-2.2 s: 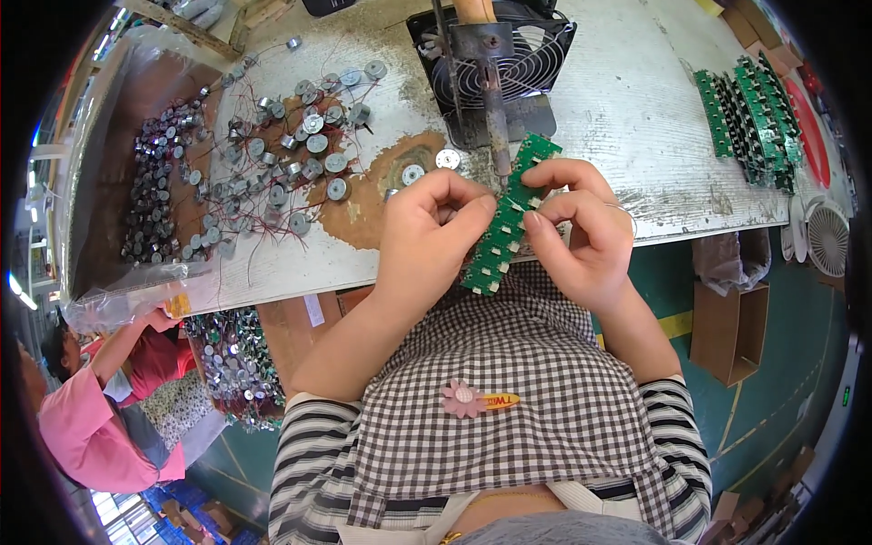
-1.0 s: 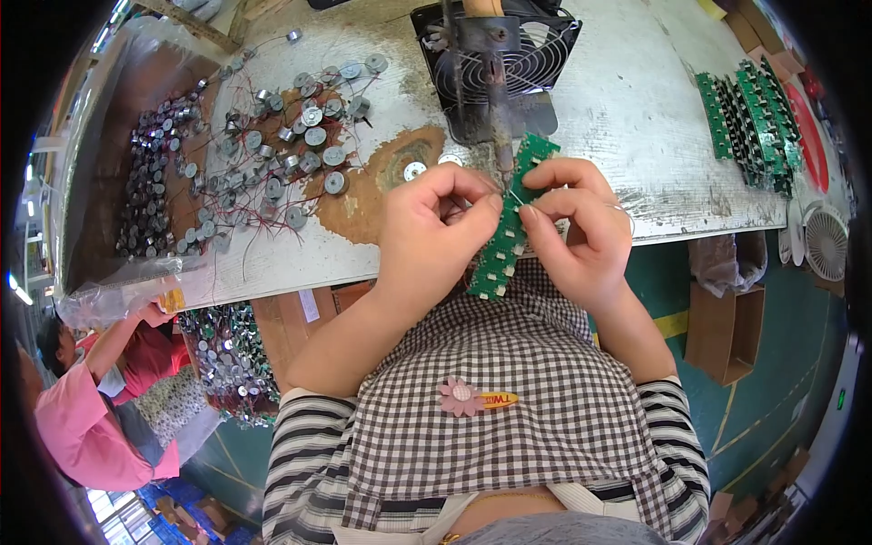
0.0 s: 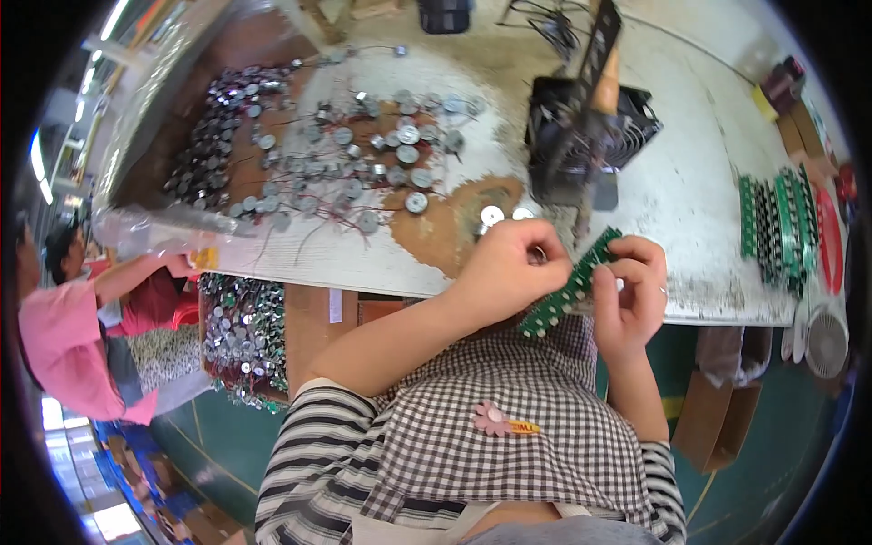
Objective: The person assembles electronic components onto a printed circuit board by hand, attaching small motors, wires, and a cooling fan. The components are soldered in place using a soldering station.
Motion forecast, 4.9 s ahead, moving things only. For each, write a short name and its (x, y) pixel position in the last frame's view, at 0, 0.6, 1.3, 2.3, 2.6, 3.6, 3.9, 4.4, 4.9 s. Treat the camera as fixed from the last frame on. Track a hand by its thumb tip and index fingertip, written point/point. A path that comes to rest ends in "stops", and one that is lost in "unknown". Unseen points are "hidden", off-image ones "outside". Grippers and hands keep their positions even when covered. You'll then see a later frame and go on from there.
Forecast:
green circuit board strip: (572, 283) (559, 286) (568, 278) (555, 283) (546, 287) (554, 283) stops
thin solder wire: (601, 264) hidden hidden hidden hidden (579, 264) (578, 261) (578, 273) (575, 260)
left hand: (566, 268)/(560, 267) (370, 37)/(364, 26) (299, 30)/(275, 6) (514, 245)/(508, 242) (526, 255)/(522, 251) (553, 259)/(545, 259) (559, 251)/(551, 251) (558, 260)/(553, 259) (560, 243)/(550, 246)
right hand: (599, 264)/(610, 265) (611, 251)/(612, 259) (625, 242)/(623, 247) (605, 259)/(607, 263) (590, 263)/(596, 269) (584, 276)/(593, 276) (585, 270)/(594, 270) (585, 281)/(594, 282) (583, 270)/(592, 270)

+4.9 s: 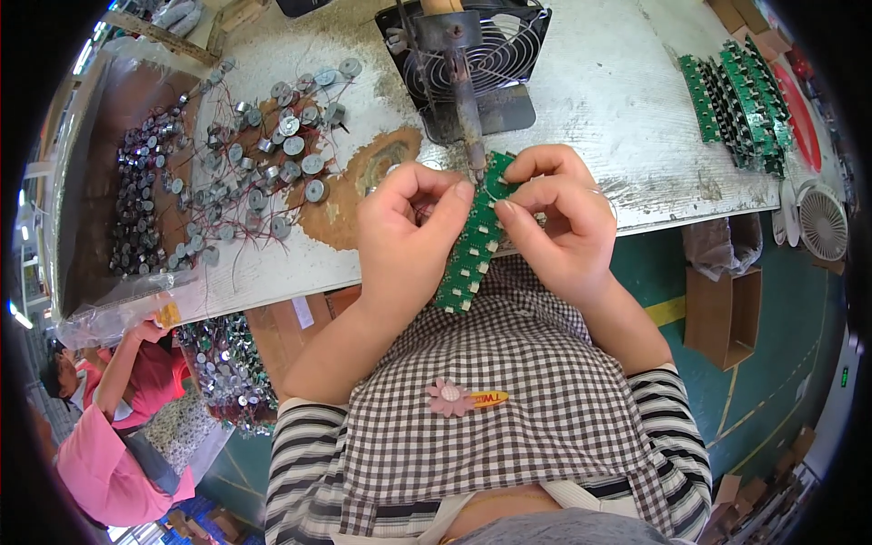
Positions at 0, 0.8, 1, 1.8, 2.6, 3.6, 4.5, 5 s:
green circuit board strip: (478, 234) (493, 235) (494, 232) (479, 239) (471, 245) (474, 247) (471, 251) (469, 259)
thin solder wire: (492, 198) (524, 186) (525, 183) (516, 196) (500, 208) (493, 196) (492, 202) (497, 207)
left hand: (469, 184)/(460, 191) (190, 109)/(187, 109) (218, 116)/(215, 113) (409, 232)/(426, 216) (428, 212)/(421, 193) (469, 188)/(471, 196) (467, 190)/(467, 197) (474, 203)/(471, 206)
right hand: (506, 206)/(516, 203) (532, 195)/(540, 200) (533, 191)/(541, 196) (531, 201)/(540, 200) (513, 215)/(519, 215) (505, 208)/(515, 206) (502, 211)/(512, 208) (508, 215)/(515, 212)

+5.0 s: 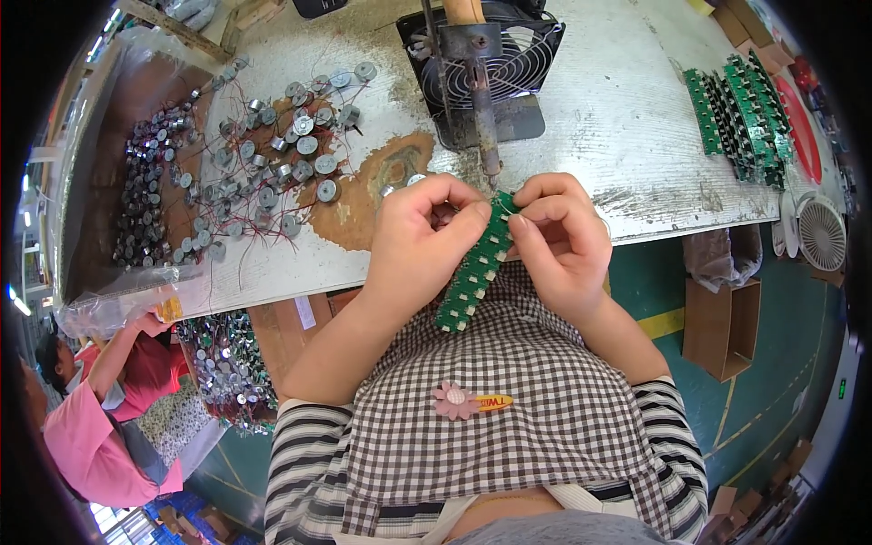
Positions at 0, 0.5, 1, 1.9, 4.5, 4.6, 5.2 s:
green circuit board strip: (478, 263) (477, 260) (484, 265) (361, 269) (348, 278) (344, 278) (213, 362)
thin solder wire: (507, 213) (504, 210) (533, 205) (384, 326) hidden hidden hidden
left hand: (485, 208)/(482, 212) (484, 205)/(480, 212) (363, 224)/(364, 192) (346, 236)/(365, 244) (341, 310)/(353, 291) (336, 308)/(349, 289) (195, 381)/(195, 373)
right hand: (516, 221)/(523, 219) (513, 220)/(522, 216) (522, 218)/(539, 207) (368, 299)/(362, 289) (365, 263)/(377, 249) (362, 272)/(372, 256) (379, 292)/(377, 281)

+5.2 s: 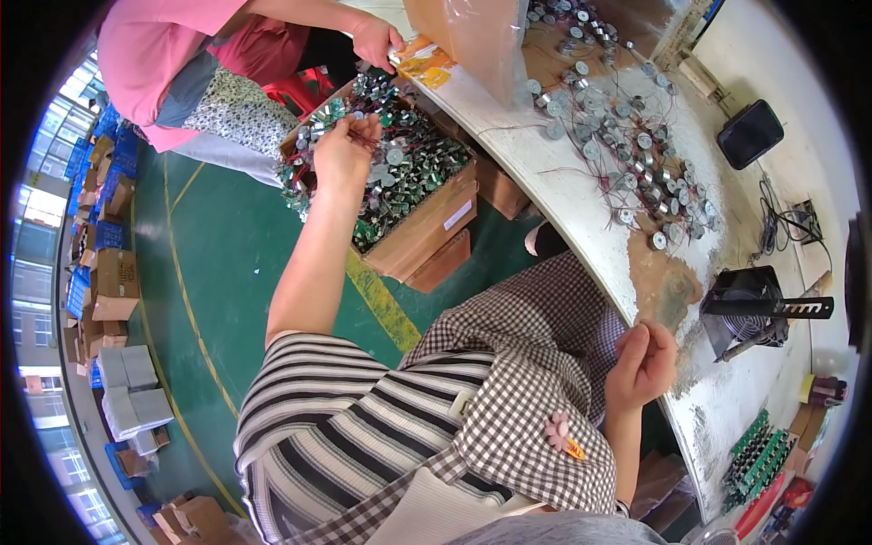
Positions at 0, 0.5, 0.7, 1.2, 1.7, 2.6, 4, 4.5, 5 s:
green circuit board strip: hidden hidden hidden hidden hidden hidden (683, 371) (686, 359) (702, 370)
thin solder wire: hidden hidden hidden hidden (687, 466) hidden (683, 427) (686, 414) (688, 402)
stack of green circuit boards: (756, 458) (756, 458) (756, 458) (756, 458) (756, 458) (736, 428) (758, 419) stops
left hand: (339, 120)/(351, 117) (325, 207)/(336, 202) (346, 227)/(360, 234) (620, 356)/(602, 368) (647, 411)/(635, 415) (648, 418)/(644, 419) (664, 373)/(656, 376) (657, 390)/(656, 380) (661, 188)/(667, 179)
right hand: (643, 330)/(641, 321) (636, 335)/(634, 325) (617, 351)/(619, 342) (607, 374)/(620, 376) (683, 443)/(690, 438) (766, 457)/(750, 462) (649, 405)/(668, 403) (656, 396)/(663, 389) (681, 385)/(684, 391)

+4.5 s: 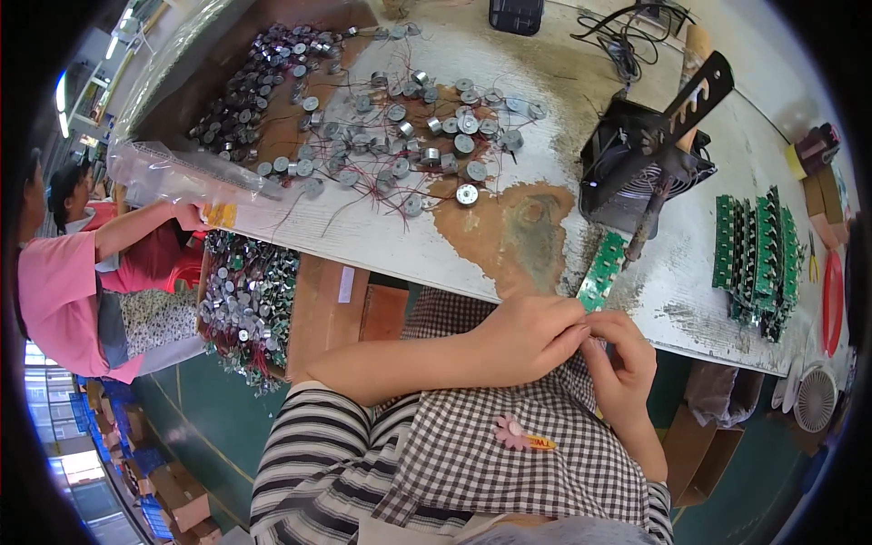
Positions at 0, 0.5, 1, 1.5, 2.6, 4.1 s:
green circuit board strip: (598, 279) (637, 269) (660, 262) (657, 252) (661, 257) (645, 269)
thin solder wire: (643, 334) (638, 319) (632, 304) (620, 292) (623, 293) (637, 284)
small silver motor with wires: hidden (436, 126) (501, 313) (528, 316) hidden (572, 212)
left hand: (579, 339)/(572, 329) (429, 144)/(430, 130) (542, 249)/(541, 248) (585, 276)/(582, 275) (602, 279)/(595, 281) (484, 91)/(495, 70)
right hand: (589, 340)/(591, 330) (622, 303)/(629, 307) (632, 311)/(640, 316) (624, 304)/(637, 309) (626, 309)/(642, 317) (646, 291)/(649, 298)

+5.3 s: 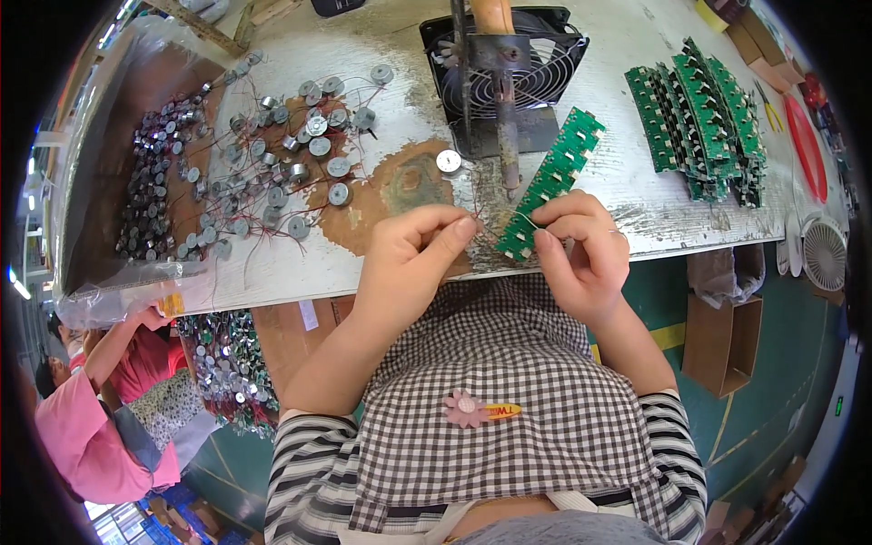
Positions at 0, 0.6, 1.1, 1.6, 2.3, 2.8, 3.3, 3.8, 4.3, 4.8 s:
green circuit board strip: (550, 184) (550, 174) (551, 171) (550, 179) (546, 179) (547, 202) stops
thin solder wire: (527, 221) (530, 216) (532, 212) (525, 225) (522, 219) (557, 205) (551, 202) stops
small silver motor with wires: hidden hidden hidden hidden hidden (413, 184) (440, 156) stops
small silver motor with wires: (338, 193) (338, 193) (338, 193) (338, 193) (338, 193) (338, 193) (338, 193) (362, 200) (340, 164) (339, 160)
left hand: (470, 227)/(473, 233) (485, 212)/(494, 221) (490, 205)/(499, 212) (490, 221)/(495, 229) (492, 221)/(492, 223) (370, 117)/(365, 98) (392, 62)/(368, 57) (370, 208)/(360, 182) (345, 188)/(336, 165) (326, 197)/(318, 185)
right hand: (538, 230)/(552, 231) (543, 232)/(560, 231) (542, 226)/(561, 226) (539, 240)/(559, 240) (533, 232)/(552, 234) (571, 213)/(574, 218) (564, 208)/(569, 216) (561, 209)/(565, 216) stops

